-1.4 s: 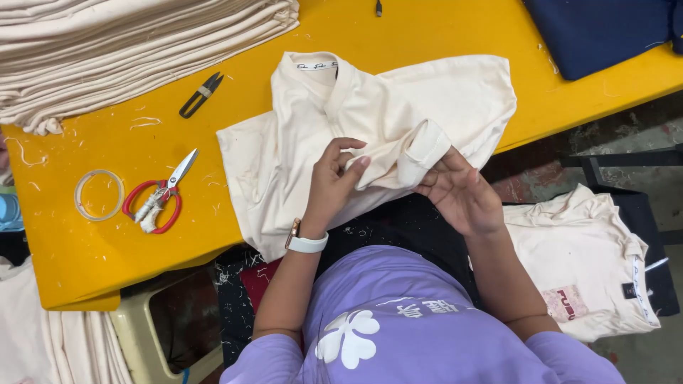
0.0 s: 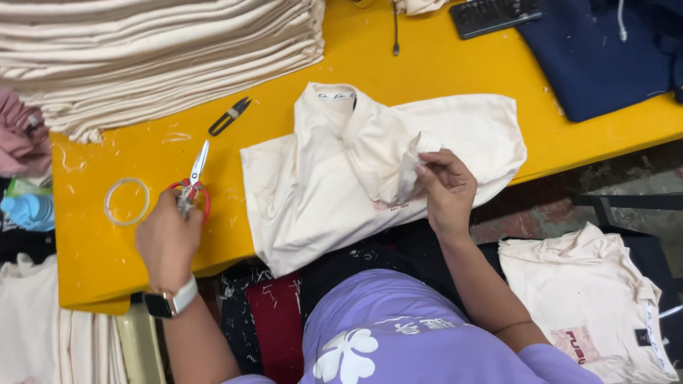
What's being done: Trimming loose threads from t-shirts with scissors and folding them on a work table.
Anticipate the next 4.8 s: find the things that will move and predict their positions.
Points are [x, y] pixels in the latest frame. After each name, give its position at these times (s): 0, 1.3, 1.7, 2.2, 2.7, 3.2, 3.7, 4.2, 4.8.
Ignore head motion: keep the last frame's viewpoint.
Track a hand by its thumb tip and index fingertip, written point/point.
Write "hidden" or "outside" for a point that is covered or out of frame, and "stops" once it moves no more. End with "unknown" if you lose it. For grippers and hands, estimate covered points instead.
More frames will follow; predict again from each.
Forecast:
red-handled scissors: [192, 187] [383, 200] [381, 201] [371, 168] [373, 166] [375, 166] [374, 165] [376, 178] [381, 179]
cream FUBU t-shirt: [368, 171] [368, 172] [366, 171] [384, 164] [384, 164] [384, 164] [384, 164] [375, 147] [371, 162]
left hand: [195, 213]/[178, 200] [376, 229]/[382, 193] [369, 229]/[375, 213] [386, 186]/[374, 166] [383, 182]/[375, 172] [385, 181]/[376, 173] [386, 180]/[376, 172] [389, 188]/[380, 172] [403, 197]/[394, 175]
right hand: [418, 165]/[423, 157] [412, 186]/[433, 148] [410, 184]/[432, 148] [451, 134]/[441, 113] [533, 25]/[542, 4] [533, 29]/[535, 5] [531, 24]/outside [399, 189]/[411, 184] [409, 192]/[414, 165]

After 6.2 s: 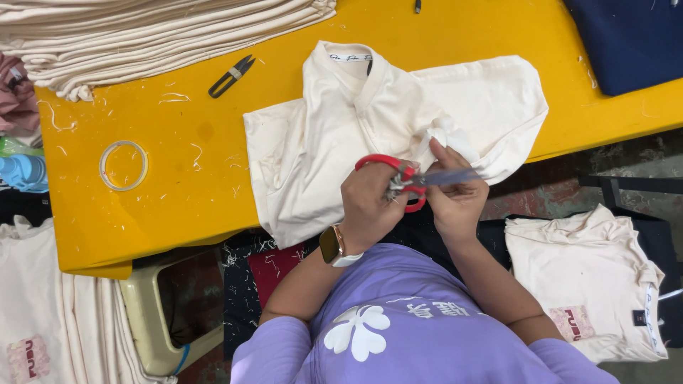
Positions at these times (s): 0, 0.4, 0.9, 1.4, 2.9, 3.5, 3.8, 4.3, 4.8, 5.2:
red-handled scissors: [410, 178] [406, 179] [387, 196] [395, 194] [189, 148] [188, 161] stops
cream FUBU t-shirt: [379, 133] [378, 134] [379, 137] [380, 137] [383, 137] [410, 137] [412, 132] [408, 130] [411, 127] [395, 116]
left hand: [412, 178]/[411, 173] [410, 176]/[411, 169] [382, 223]/[388, 191] [383, 220]/[392, 193] [189, 160]/[176, 158] [284, 94]/[285, 98] [339, 72]/[327, 63] [342, 52]/[330, 51] [321, 145]/[328, 130] [229, 88]/[218, 92]
right hand: [420, 175]/[442, 140] [418, 177]/[440, 140] [434, 172]/[455, 136] [434, 174]/[455, 139] [560, 116]/[553, 97] [485, 93]/[490, 90] [402, 72]/[405, 43] [379, 58]/[400, 23] [403, 68]/outside [348, 9]/outside

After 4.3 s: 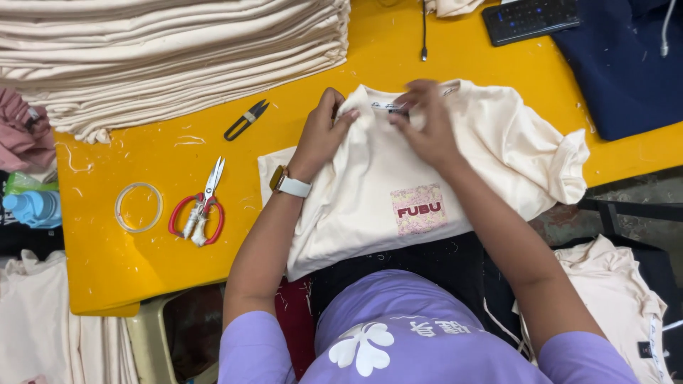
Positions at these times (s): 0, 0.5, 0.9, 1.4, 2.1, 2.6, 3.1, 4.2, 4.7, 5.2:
cream FUBU t-shirt: [416, 179] [421, 182] [402, 163] [405, 165] [434, 176] [435, 168] [435, 173] [396, 181] [316, 210] [416, 174]
left hand: [353, 110]/[341, 108] [334, 203]/[340, 183] [242, 138]/[231, 142] [257, 135]/[238, 137] [384, 161]/[382, 147] [389, 149]/[396, 144] [389, 223]/[393, 220] [363, 269]/[360, 262] [319, 233]/[324, 237] [304, 230]/[299, 190]
right hand: [389, 116]/[409, 85] [414, 134]/[425, 48] [360, 74]/[365, 43] [304, 175]/[319, 111] [429, 267]/[415, 233] [414, 192]/[409, 197] [423, 213]/[424, 209] [442, 207]/[465, 199] unknown

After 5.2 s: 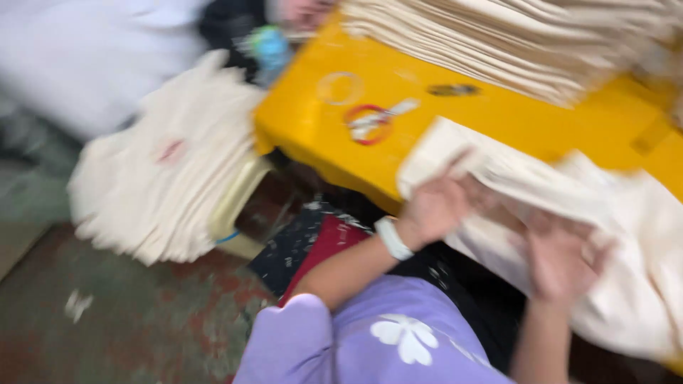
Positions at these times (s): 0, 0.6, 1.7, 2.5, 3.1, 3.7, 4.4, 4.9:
red-handled scissors: [376, 121] [376, 121] [376, 121] [377, 111] [426, 163] [481, 229] [476, 241] [479, 245]
cream FUBU t-shirt: [571, 219] [595, 231] [587, 232] [574, 230] [580, 229] [591, 223] stops
left hand: [450, 178]/[473, 149] [488, 172]/[512, 149] [499, 209]/[507, 191] [385, 120]/[384, 103] [436, 178]/[444, 159] [482, 243]/[494, 220] [466, 250]/[483, 233] [468, 256]/[485, 237]
right hand: [615, 242]/[596, 222] [635, 281]/[622, 246] [651, 288]/[593, 284] [580, 236]/[664, 210] [535, 219]/[571, 213] [548, 230]/[581, 217] [532, 234]/[589, 218] [543, 236]/[593, 221]

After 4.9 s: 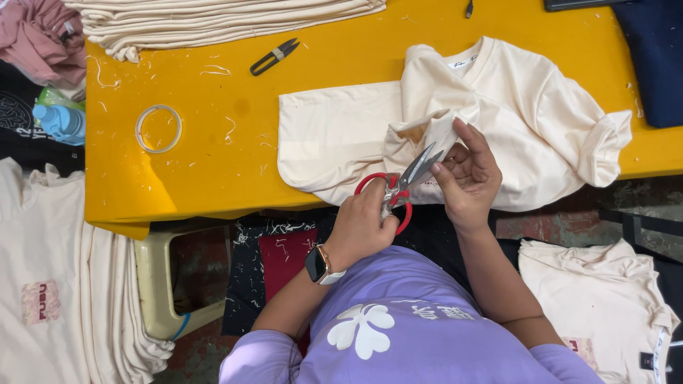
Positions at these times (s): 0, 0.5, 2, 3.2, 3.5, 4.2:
red-handled scissors: [397, 190] [400, 190] [395, 126] [337, 145] [336, 163] [360, 200]
left hand: [387, 219]/[390, 191] [391, 218]/[393, 194] [407, 153]/[400, 110] [361, 152]/[348, 153] [358, 171]/[345, 168] [356, 228]/[353, 199]
right hand: [431, 163]/[460, 124] [429, 164]/[462, 122] [434, 173]/[438, 134] [394, 139]/[397, 122] [391, 160]/[391, 137] [398, 165]/[419, 124]

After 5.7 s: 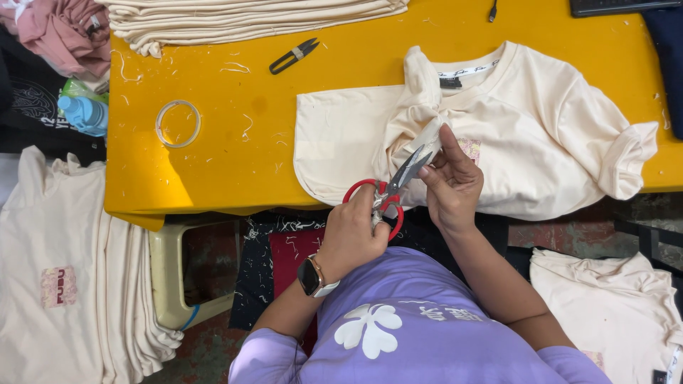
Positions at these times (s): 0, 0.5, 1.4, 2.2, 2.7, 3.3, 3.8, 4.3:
red-handled scissors: [385, 196] [384, 199] [393, 192] [395, 196] [398, 198] [399, 190] [397, 149] [416, 151]
left hand: [378, 224]/[378, 193] [377, 225]/[378, 195] [383, 219]/[388, 187] [385, 223]/[390, 195] [386, 224]/[392, 198] [395, 215]/[398, 183] [407, 168]/[407, 148] [413, 162]/[414, 139]
right hand: [417, 170]/[446, 131] [426, 163]/[453, 125] [424, 169]/[449, 131] [432, 168]/[453, 137] [433, 167]/[457, 135] [428, 169]/[456, 128] [428, 168]/[448, 123] [430, 163]/[439, 123]

